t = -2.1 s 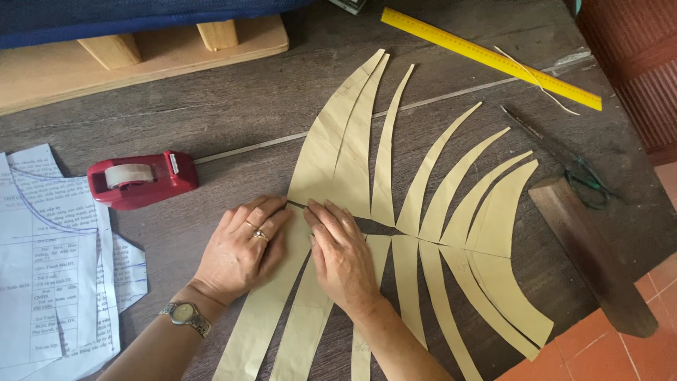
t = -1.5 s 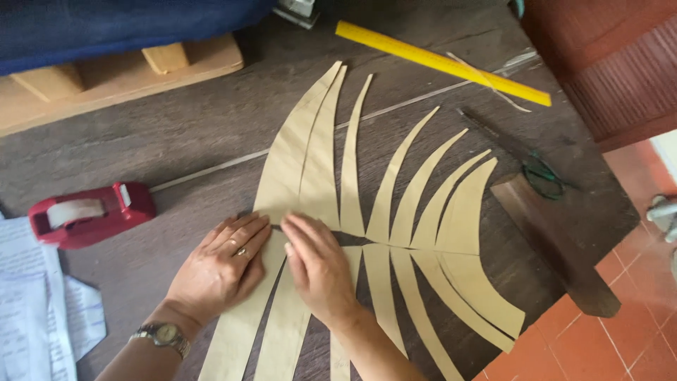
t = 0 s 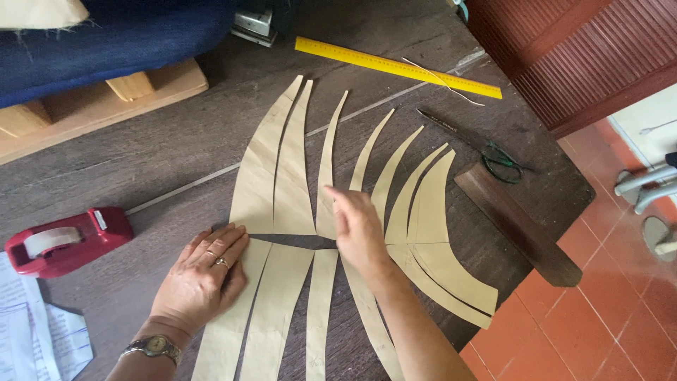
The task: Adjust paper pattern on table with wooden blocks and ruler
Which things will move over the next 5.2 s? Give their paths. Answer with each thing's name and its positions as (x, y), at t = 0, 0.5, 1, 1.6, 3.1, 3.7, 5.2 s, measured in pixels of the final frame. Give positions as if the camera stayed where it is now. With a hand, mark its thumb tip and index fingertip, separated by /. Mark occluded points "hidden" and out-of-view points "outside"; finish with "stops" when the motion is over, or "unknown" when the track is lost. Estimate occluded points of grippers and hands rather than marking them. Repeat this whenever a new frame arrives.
left hand: (238, 262)/(249, 238) (239, 261)/(249, 236) (243, 261)/(250, 236) (244, 266)/(246, 227) (248, 261)/(254, 237) (254, 258)/(252, 233) (259, 258)/(253, 230)
right hand: (339, 211)/(325, 187) (307, 228)/(293, 205) (299, 231)/(295, 205) (287, 252)/(292, 214) (285, 246)/(289, 210) (285, 254)/(289, 207) (283, 260)/(283, 218)

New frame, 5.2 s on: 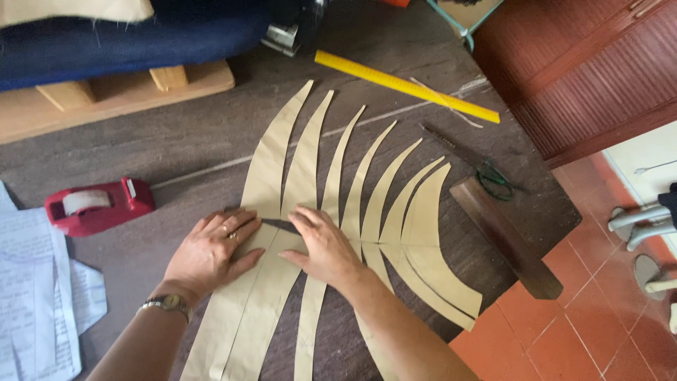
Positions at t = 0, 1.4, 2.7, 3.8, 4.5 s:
slashed tan paper pattern: (343, 240) (343, 242) (337, 256) stops
dark wooden block: (506, 238) (506, 238) (369, 184) (305, 208) (316, 209)
left hand: (260, 252)/(257, 226) (261, 247)/(259, 220) (247, 264)/(243, 238) (247, 265)/(243, 237) (246, 265)/(243, 228)
right hand: (284, 256)/(288, 216) (314, 238)/(284, 224) (387, 220)/(401, 189) (323, 220)/(308, 198) (251, 361)/(252, 339)

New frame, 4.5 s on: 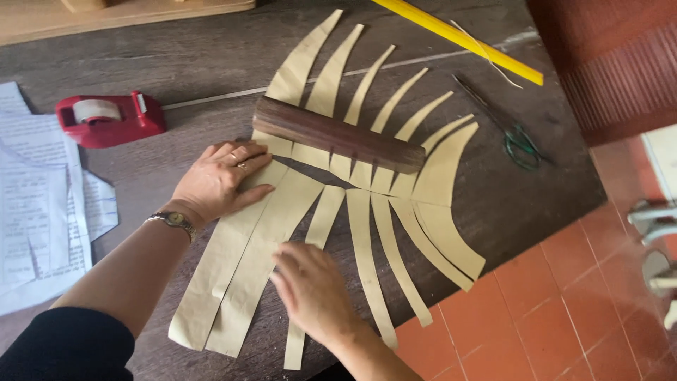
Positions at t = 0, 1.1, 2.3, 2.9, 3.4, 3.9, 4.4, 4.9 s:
left hand: (270, 190)/(269, 155) (264, 175)/(275, 153) (265, 176)/(273, 162) (264, 175)/(269, 167) (262, 175)/(275, 164) (259, 175)/(267, 154) (259, 177)/(267, 151) (260, 179)/(279, 167)
right hand: (271, 273)/(272, 256) (324, 226)/(333, 200) (326, 230)/(327, 203) (329, 226)/(331, 205) (285, 248)/(290, 231) stops

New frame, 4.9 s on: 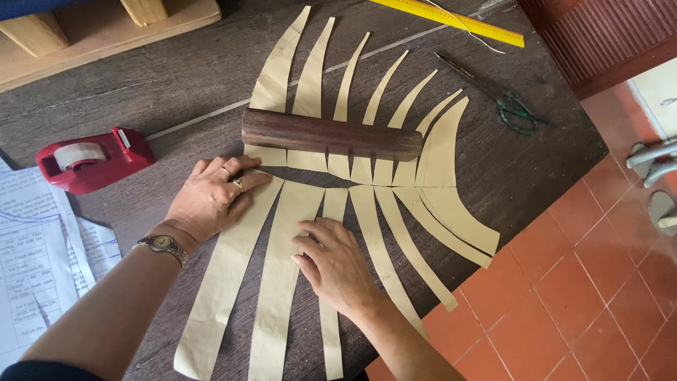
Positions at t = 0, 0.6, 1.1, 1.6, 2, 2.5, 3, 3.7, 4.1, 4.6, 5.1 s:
left hand: (252, 193)/(268, 178) (249, 187)/(263, 177) (246, 184)/(261, 176) (248, 186)/(263, 175) (248, 184)/(263, 174) (246, 183)/(264, 167) (248, 187)/(254, 152) (249, 187)/(259, 168) stops
right hand: (294, 258)/(294, 243) (314, 257)/(302, 243) (331, 254)/(330, 253) (320, 261)/(322, 250) (318, 251)/(324, 247) (297, 236)/(303, 208) (298, 238)/(301, 213) (300, 238)/(302, 213) (308, 237)/(305, 214) (309, 243)/(303, 217) (325, 242)/(307, 221)

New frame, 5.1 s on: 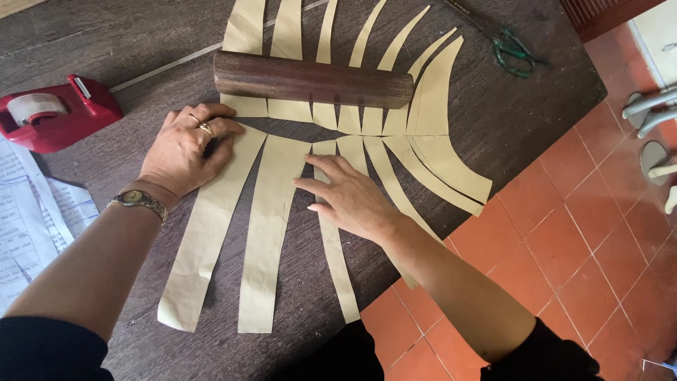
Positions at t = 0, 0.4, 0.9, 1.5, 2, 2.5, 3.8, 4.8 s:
left hand: (229, 143)/(239, 131) (230, 144)/(239, 131) (229, 145)/(239, 133) (238, 155)/(240, 134) (239, 159)/(231, 116) (239, 153)/(226, 109) (290, 167)/(271, 126) (297, 169)/(268, 123)
right hand: (317, 206)/(296, 184) (311, 201)/(295, 179) (299, 231)/(280, 218) (301, 233)/(283, 217) (302, 235)/(281, 217) (303, 235)/(283, 218) (303, 237)/(285, 220) (316, 233)/(307, 217)

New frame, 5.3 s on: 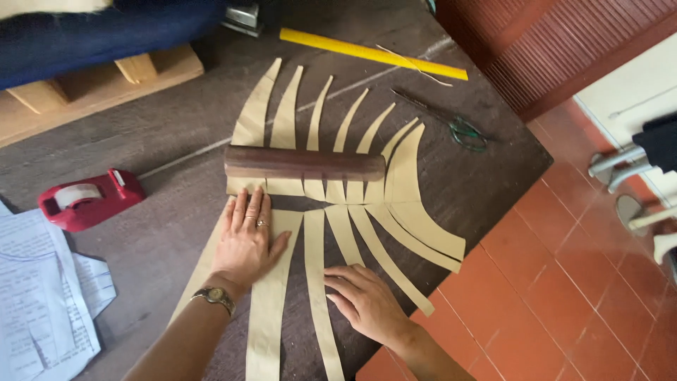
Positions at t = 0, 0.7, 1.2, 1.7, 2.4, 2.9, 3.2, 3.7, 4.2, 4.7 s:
right hand: (330, 293)/(323, 281) (346, 303)/(319, 301) (342, 308)/(323, 308) (340, 308)/(324, 308) (379, 279)/(355, 271) (347, 337)/(324, 333) (346, 336)/(327, 334) (339, 337)/(329, 336) (305, 226)/(307, 197) (286, 228)/(279, 199)

